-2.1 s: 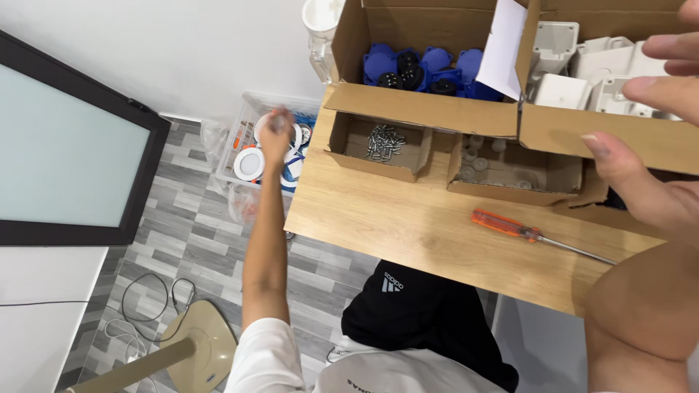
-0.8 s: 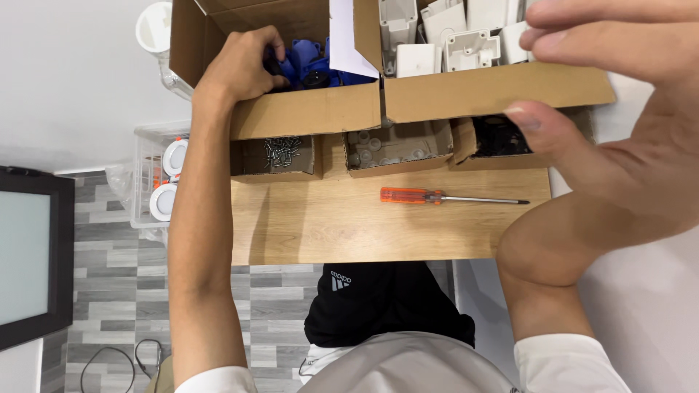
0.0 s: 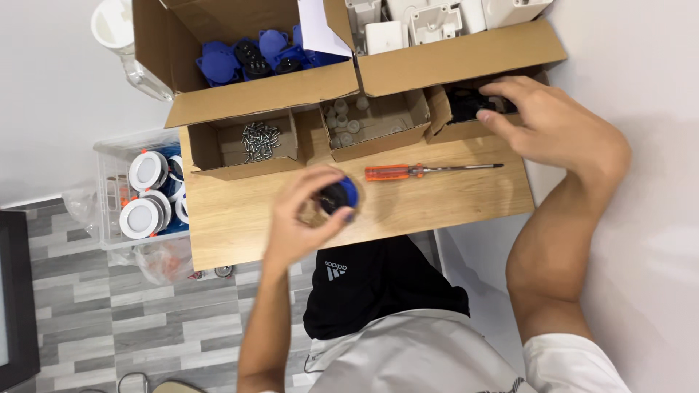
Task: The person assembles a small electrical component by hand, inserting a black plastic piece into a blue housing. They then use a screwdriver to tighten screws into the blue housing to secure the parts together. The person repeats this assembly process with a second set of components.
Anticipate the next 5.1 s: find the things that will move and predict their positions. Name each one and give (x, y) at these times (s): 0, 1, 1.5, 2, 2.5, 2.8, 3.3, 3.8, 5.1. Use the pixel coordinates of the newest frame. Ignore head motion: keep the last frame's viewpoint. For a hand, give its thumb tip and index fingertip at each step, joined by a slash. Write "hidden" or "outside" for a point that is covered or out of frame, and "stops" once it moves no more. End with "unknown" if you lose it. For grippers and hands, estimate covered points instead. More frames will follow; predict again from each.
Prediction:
blue socket with black core: (337, 196) (372, 209) (372, 208) (373, 209) (371, 206) (371, 202) stops
black gasket: hidden hidden hidden (509, 105) (398, 207) (384, 221) (377, 212) (375, 201) (374, 200)
left hand: (352, 211)/(341, 176) (391, 234)/(375, 192) (388, 229)/(370, 188) (392, 235)/(368, 190) (371, 228)/(359, 201) (360, 230)/(370, 223) (364, 215)/(367, 216) (364, 208)/(368, 205) (367, 210)/(369, 204)
right hand: (484, 114)/(486, 88) (511, 92)/(491, 88) (521, 75)/(514, 77) (552, 101)/(540, 89) (410, 204)/(411, 189) (398, 209)/(395, 202) (394, 208)/(391, 197) (389, 202)/(384, 202) (387, 202)/(382, 201)

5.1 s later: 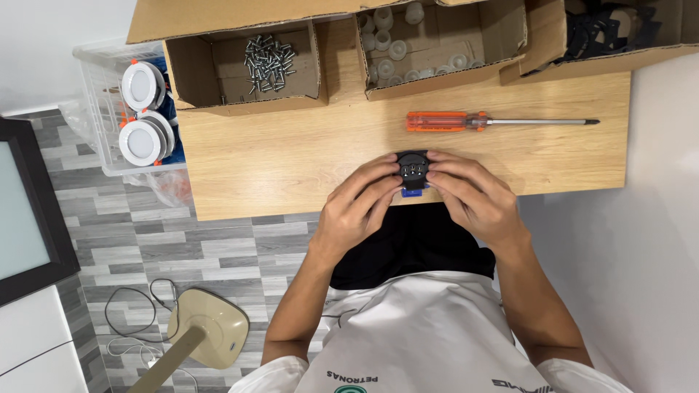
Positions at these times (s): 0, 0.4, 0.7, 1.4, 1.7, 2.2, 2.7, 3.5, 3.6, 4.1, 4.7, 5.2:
blue socket with black core: (413, 172) (412, 173) (412, 173) (411, 178) (411, 179) (409, 178) (414, 182) (416, 190) (413, 192) (395, 181) (337, 198) (333, 197)
black gasket: (413, 170) (412, 173) (412, 173) (411, 179) (411, 179) (409, 179) (414, 183) (415, 191) (413, 193) (395, 182) (336, 199) (334, 196)
white plastic housing: hidden hidden hidden hidden hidden hidden hidden outside outside outside outside (430, 176)
left hand: (402, 183)/(406, 177) (396, 185)/(402, 187) (395, 185)/(403, 190) (414, 202)/(390, 182) (414, 203)/(390, 179) (412, 200)/(398, 188) (417, 203)/(403, 194) (396, 184)/(408, 162) (395, 183)/(405, 165) (400, 208)/(389, 149) (352, 219)/(317, 164) (341, 220)/(318, 172)
right hand: (428, 173)/(422, 172) (430, 177)/(422, 182) (432, 178)/(423, 184) (428, 192)/(424, 191) (418, 202)/(417, 199) (434, 185)/(430, 175) (439, 165)/(426, 159) (440, 186)/(437, 178) (435, 186)/(432, 178) (605, 26)/outside outside (423, 202)/(442, 180)

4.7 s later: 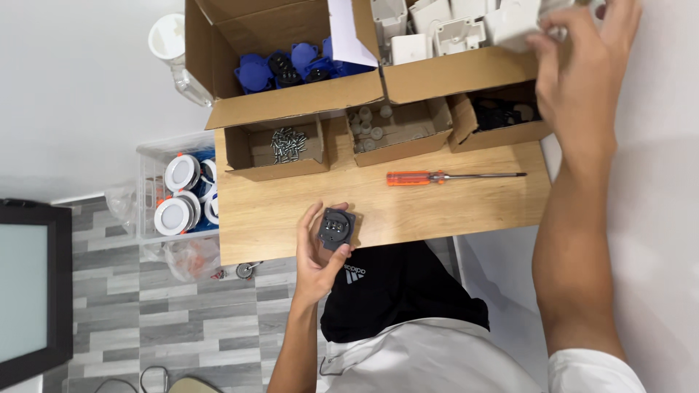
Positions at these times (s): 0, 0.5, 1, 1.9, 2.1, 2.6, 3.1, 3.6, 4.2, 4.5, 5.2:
blue socket with black core: (335, 228) (333, 236) (359, 229) (391, 225) (392, 225) (389, 223) (390, 224) (391, 225) (391, 225) (389, 226) (386, 230)
black gasket: (335, 229) (334, 236) (363, 228) hidden hidden hidden hidden hidden hidden hidden hidden
white plastic housing: (522, 21) (403, 209) (391, 225) (392, 227) (392, 227) (388, 225) (386, 226) (378, 228) stops
small translucent white plug: hidden hidden hidden hidden hidden hidden hidden hidden (412, 165) (429, 211) (413, 228)
left hand: (348, 245)/(321, 204) (340, 255)/(322, 217) (374, 248)/(346, 210) (402, 241)/(394, 214) (400, 241)/(393, 217) (397, 239)/(393, 219) (401, 243)/(393, 220) (402, 242)/(389, 213) (400, 241)/(388, 208) (396, 242)/(387, 205) (397, 243)/(381, 207)
right hand: (542, 29)/(546, 31) (401, 231)/(411, 210) (385, 243)/(391, 208) (390, 248)/(395, 198) (391, 246)/(397, 199) (398, 260)/(387, 195) (370, 127)/(371, 117) (370, 124)/(373, 114) (402, 176)/(406, 161) (432, 220)/(424, 207) (415, 231)/(411, 220)

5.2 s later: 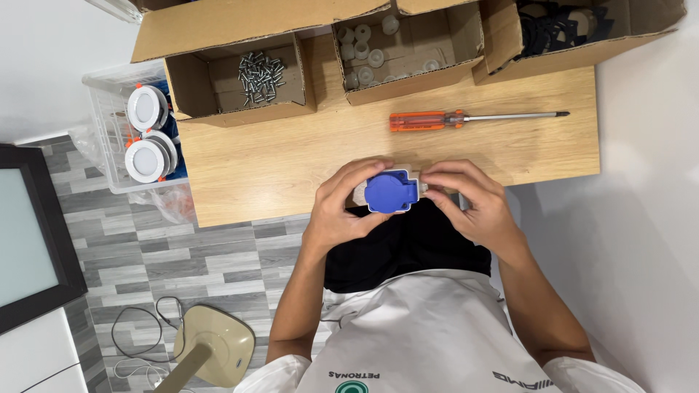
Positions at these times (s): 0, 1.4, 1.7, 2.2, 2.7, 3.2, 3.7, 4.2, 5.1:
blue socket with black core: (390, 192) (400, 209) (384, 194) (393, 184) (392, 181) (387, 175) (384, 176) (387, 181) (387, 181)
white plastic housing: (382, 191) (409, 178) (381, 178) (380, 189) (388, 187) (386, 176) stops
orange-handled screwdriver: (458, 119) (458, 119) (458, 119) (475, 118) (413, 77) (336, 63) (379, 56) (492, 123) (496, 178)
small silver screw: hidden hidden hidden hidden hidden hidden (253, 69) (322, 152) (348, 207)
left hand: (403, 207)/(384, 164) (398, 209)/(388, 186) (391, 202)/(374, 168) (395, 201)/(378, 161) (389, 195)/(379, 158) (382, 184)/(385, 158) (392, 199)/(378, 158) (319, 182)/(300, 153) (351, 193)/(348, 185)
right hand: (426, 189)/(422, 177) (439, 175)/(429, 184) (422, 149)/(422, 138) (461, 144)/(471, 95) (426, 80)/(437, 52) (334, 75)/(345, 31) (392, 58)/outside (557, 142)/(545, 108) (563, 202)/(660, 158)

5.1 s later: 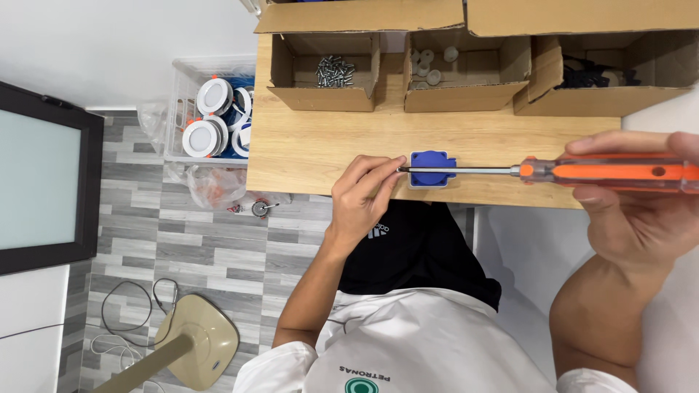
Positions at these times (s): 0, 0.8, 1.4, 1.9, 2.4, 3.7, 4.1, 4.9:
orange-handled screwdriver: (531, 170) (541, 105) (493, 105) (489, 113) (489, 108) (492, 117) stops
small silver screw: (401, 169) (457, 142) stops
left hand: (399, 170)/(401, 159) (459, 190)/(441, 137) (455, 193)/(443, 145) stops
right hand: (589, 183)/(673, 134) (565, 91)/outside (502, 97)/(549, 10) (466, 109)/(535, 16) (487, 112)/(525, 20) (519, 120)/(514, 37) (454, 118)/(508, 45) (454, 121)/(505, 52)

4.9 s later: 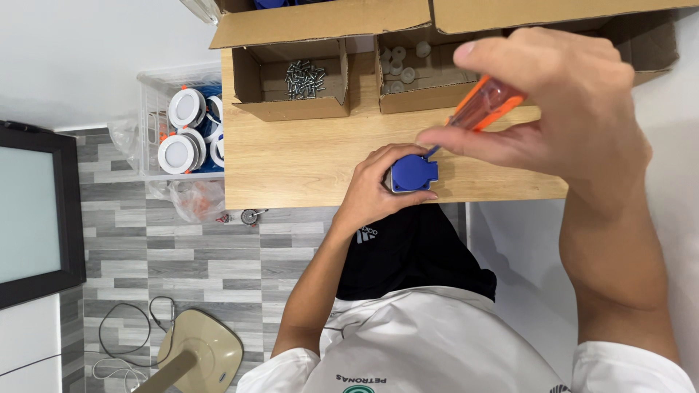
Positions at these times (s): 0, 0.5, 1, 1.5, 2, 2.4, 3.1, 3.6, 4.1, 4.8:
orange-handled screwdriver: (455, 127) (455, 124) (441, 132) (451, 134) (450, 134) (450, 140) (450, 140) (448, 137) (459, 143) (434, 144)
small silver screw: (425, 158) (425, 157) (424, 158) (427, 158) (425, 158) hidden hidden (429, 149) (419, 149) (410, 148)
left hand: (436, 197)/(423, 153) (437, 197)/(425, 154) (436, 198)/(425, 153) (437, 197)/(424, 153) (437, 198)/(426, 154) (437, 198)/(425, 155) (438, 197)/(424, 155) (437, 198)/(426, 154) (435, 198)/(423, 154) (434, 170)/(403, 146)
right hand: (422, 135)/(467, 60) (446, 132)/(473, 46) (447, 133)/(451, 64) (421, 133)/(460, 70) (450, 148)/(464, 67) (425, 160)/(445, 81) (427, 156)/(449, 81) (460, 144)/(456, 96) (508, 136)/(466, 133) (496, 136)/(454, 140)

